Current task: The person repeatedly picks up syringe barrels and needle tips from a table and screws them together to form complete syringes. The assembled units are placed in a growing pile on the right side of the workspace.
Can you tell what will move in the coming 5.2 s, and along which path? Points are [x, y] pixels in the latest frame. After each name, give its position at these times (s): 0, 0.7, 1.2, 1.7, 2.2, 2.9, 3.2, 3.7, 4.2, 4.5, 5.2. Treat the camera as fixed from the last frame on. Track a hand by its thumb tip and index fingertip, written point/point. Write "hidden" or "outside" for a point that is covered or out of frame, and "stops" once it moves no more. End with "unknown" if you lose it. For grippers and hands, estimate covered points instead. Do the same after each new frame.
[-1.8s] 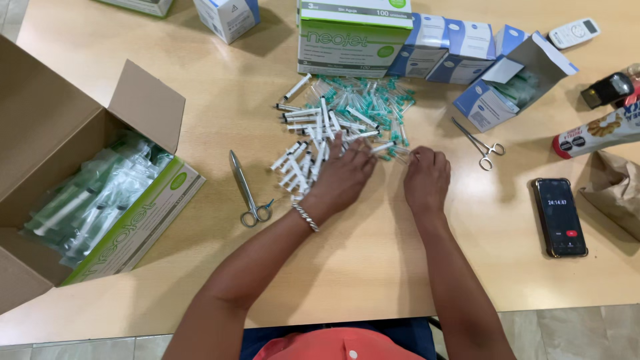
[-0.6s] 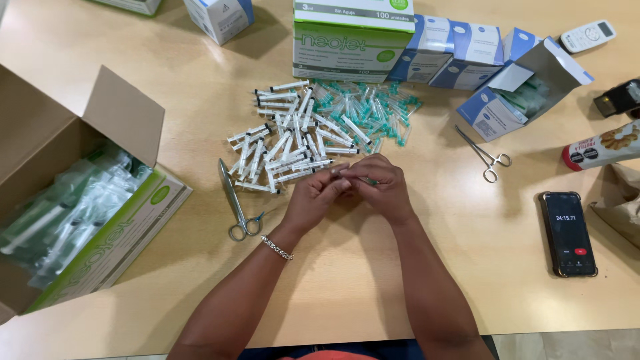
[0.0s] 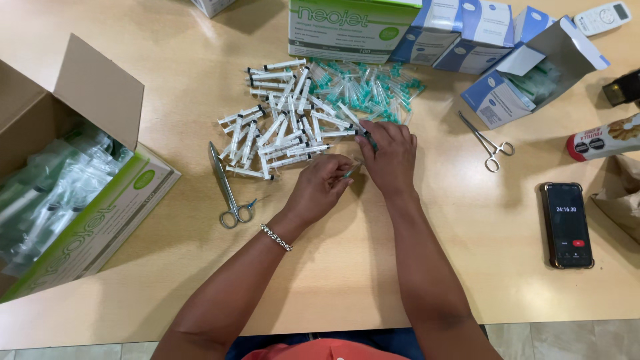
white syringe barrel: [310, 150] [333, 149] [329, 145] [330, 146] [328, 146] [331, 150] [331, 148] [332, 152] [426, 133] [427, 144] [427, 144]
capped needle with teal hub: hidden hidden hidden [373, 130] [378, 131] [376, 134] [369, 136] [367, 140] [414, 119] stops
left hand: [351, 178]/[350, 158] [330, 155]/[332, 137] [325, 152]/[328, 133] [328, 151]/[329, 138] [332, 152]/[326, 140] [335, 157]/[330, 147] [335, 157]/[331, 146] [339, 160]/[336, 149] [333, 156]/[331, 151] [331, 154]/[331, 149] [324, 148]/[325, 142]
right hand: [359, 136]/[362, 123] [344, 151]/[343, 139] [379, 135]/[380, 124] [375, 135]/[378, 130] [375, 135]/[376, 132] [375, 133]/[374, 133] [369, 138]/[368, 138] [362, 140]/[360, 142] [415, 124]/[432, 116] [361, 139]/[355, 123] [362, 140]/[362, 137]

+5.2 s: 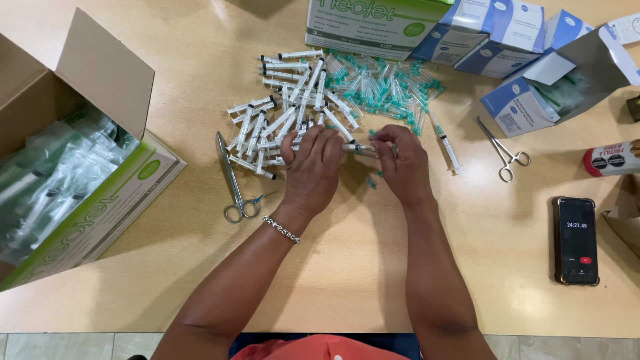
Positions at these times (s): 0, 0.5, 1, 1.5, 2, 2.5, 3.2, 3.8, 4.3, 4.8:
white syringe barrel: [345, 147] [342, 144] [345, 146] [346, 149] [395, 137] [415, 123] stops
capped needle with teal hub: [380, 136] [379, 143] [379, 146] [384, 148] [438, 131] [447, 124] [447, 124] [447, 124] [447, 124] hidden
white syringe barrel: [338, 125] [338, 125] [338, 125] [338, 125] [338, 125] [338, 125] [340, 133] [384, 151] [386, 152] [459, 120]
capped needle with teal hub: hidden hidden hidden hidden hidden hidden hidden [339, 144] [347, 149] [487, 104]
left hand: [338, 147]/[339, 142] [337, 145]/[346, 135] [338, 148]/[354, 135] [341, 150]/[358, 140] [341, 146]/[343, 136] [339, 152]/[335, 154] [335, 141]/[337, 133] [340, 143]/[339, 140] [343, 148]/[346, 145] [333, 142]/[333, 122]
right hand: [377, 141]/[377, 138] [381, 139]/[372, 137] [375, 144]/[372, 140] [373, 147]/[380, 146] [439, 128]/[447, 122] [383, 136]/[394, 135] [351, 154]/[357, 136] [358, 153]/[366, 145] [359, 154]/[368, 149] [439, 125]/[434, 126]

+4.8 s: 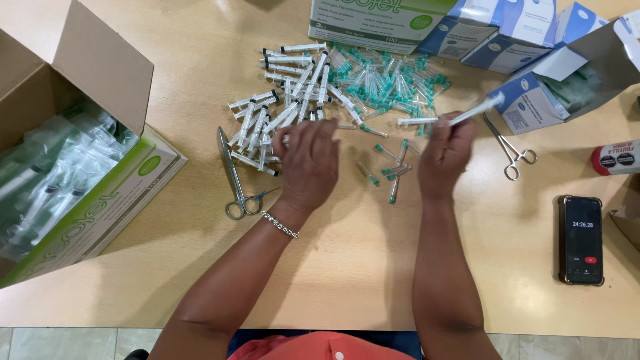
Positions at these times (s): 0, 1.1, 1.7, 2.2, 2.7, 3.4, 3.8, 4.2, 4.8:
white syringe barrel: [466, 116] [455, 85] stops
capped needle with teal hub: [495, 100] [447, 115] [447, 115] [447, 115] [447, 115] [447, 115] [447, 115] hidden hidden
white syringe barrel: hidden [336, 138] [334, 138] [337, 140] [338, 145] [457, 93] [477, 97] stops
capped needle with teal hub: hidden [357, 142] [372, 137] [371, 139] [370, 145] [458, 123] [472, 129] stops
white syringe barrel: hidden hidden hidden hidden hidden hidden [324, 131] [333, 136] [349, 134]
left hand: [336, 138]/[336, 118] [332, 142]/[336, 123] [311, 135]/[321, 134] [312, 136]/[324, 135] [314, 141]/[328, 141] [353, 164]/[356, 147] [320, 145]/[314, 130] [327, 144]/[318, 142] [334, 140]/[335, 132]
right hand: [444, 121]/[439, 122] [369, 134]/[367, 129] [372, 137]/[370, 135] [372, 138]/[369, 137] [369, 143]/[366, 145] [460, 122]/[472, 120] [367, 135]/[375, 118] [374, 134]/[385, 120] [388, 130]/[379, 122]

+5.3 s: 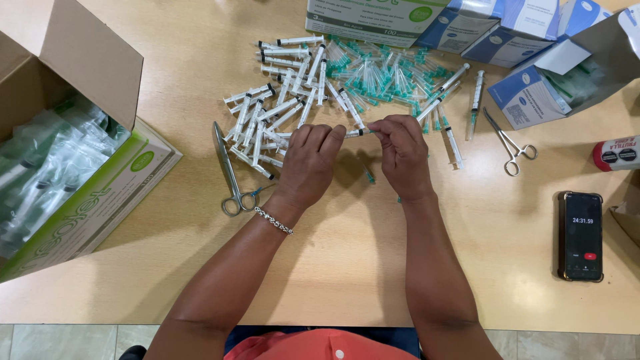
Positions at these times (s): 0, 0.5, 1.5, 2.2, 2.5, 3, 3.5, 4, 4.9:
white syringe barrel: [348, 134] [346, 138] [462, 89] stops
capped needle with teal hub: [377, 131] [374, 138] hidden [464, 125] stops
white syringe barrel: hidden hidden [319, 133] [335, 133] [338, 136] [338, 136] [334, 140] [452, 81] [455, 83]
capped needle with teal hub: hidden hidden [412, 133] [406, 117] [371, 132] [369, 132] [364, 139] [473, 111] [456, 119]
left hand: [329, 142]/[343, 130] [331, 144]/[348, 132] [322, 133]/[315, 129] [330, 137]/[345, 122] [332, 139]/[350, 127] [335, 140]/[348, 127] [335, 144]/[347, 131] [325, 163]/[322, 152] [334, 136]/[342, 130]
right hand: [380, 128]/[371, 125] [375, 132]/[365, 131] [406, 125]/[412, 125] [407, 120]/[410, 120] [387, 126]/[389, 125] [386, 128]/[387, 127] [375, 137]/[371, 137] [480, 118]/[481, 112] [374, 140]/[378, 141]

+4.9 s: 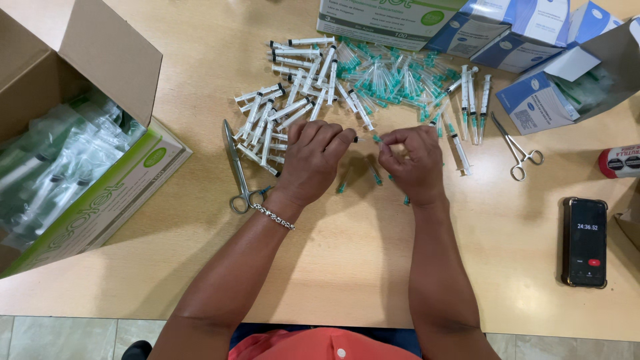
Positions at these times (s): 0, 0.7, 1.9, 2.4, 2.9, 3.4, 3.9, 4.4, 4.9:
white syringe barrel: [340, 139] [326, 126] [345, 137] [474, 91] stops
capped needle with teal hub: [386, 143] hidden [374, 138] [474, 124] stops
white syringe barrel: hidden hidden hidden hidden [334, 130] [331, 133] [343, 139] [345, 141] [347, 143]
capped needle with teal hub: hidden hidden hidden hidden hidden [397, 135] [382, 139] [378, 142] [376, 145]
left hand: [344, 137]/[352, 132] [329, 126]/[336, 115] [346, 139]/[357, 123] [343, 152]/[338, 144] [336, 136]/[344, 120] [334, 130]/[327, 125] [352, 140]/[359, 129] [352, 141]/[360, 133] [355, 146]/[363, 137]
right hand: [383, 142]/[387, 143] [328, 193]/[337, 179] [375, 139]/[370, 137] [470, 123]/[472, 115] [414, 142]/[423, 131] [391, 131]/[397, 130] [388, 137]/[381, 135] [383, 138]/[375, 140] [379, 141]/[370, 143]

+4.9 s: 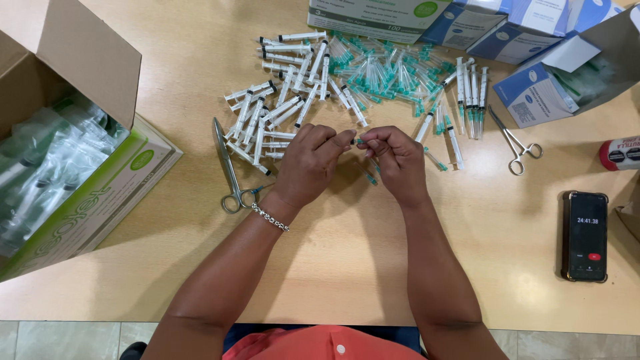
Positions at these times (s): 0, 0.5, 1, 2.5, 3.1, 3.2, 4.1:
white syringe barrel: [338, 141] [465, 73] [453, 81] stops
capped needle with teal hub: [368, 142] [474, 106] [456, 117] stops
white syringe barrel: hidden hidden [294, 113] [308, 119] [312, 120] [317, 122] [341, 117]
capped needle with teal hub: hidden hidden hidden [369, 126] [361, 128] [361, 126] [383, 121]
left hand: [348, 143]/[356, 134] [308, 126]/[300, 110] [315, 123]/[304, 125] [324, 125]/[294, 92] [317, 119]/[304, 111] [321, 123]/[309, 114] [336, 133]/[315, 91]
right hand: [372, 138]/[363, 140] [477, 113]/[481, 98] [359, 122]/[361, 103] [370, 126]/[378, 121] [363, 128]/[364, 123] [366, 128]/[366, 123] [388, 122]/[383, 117]

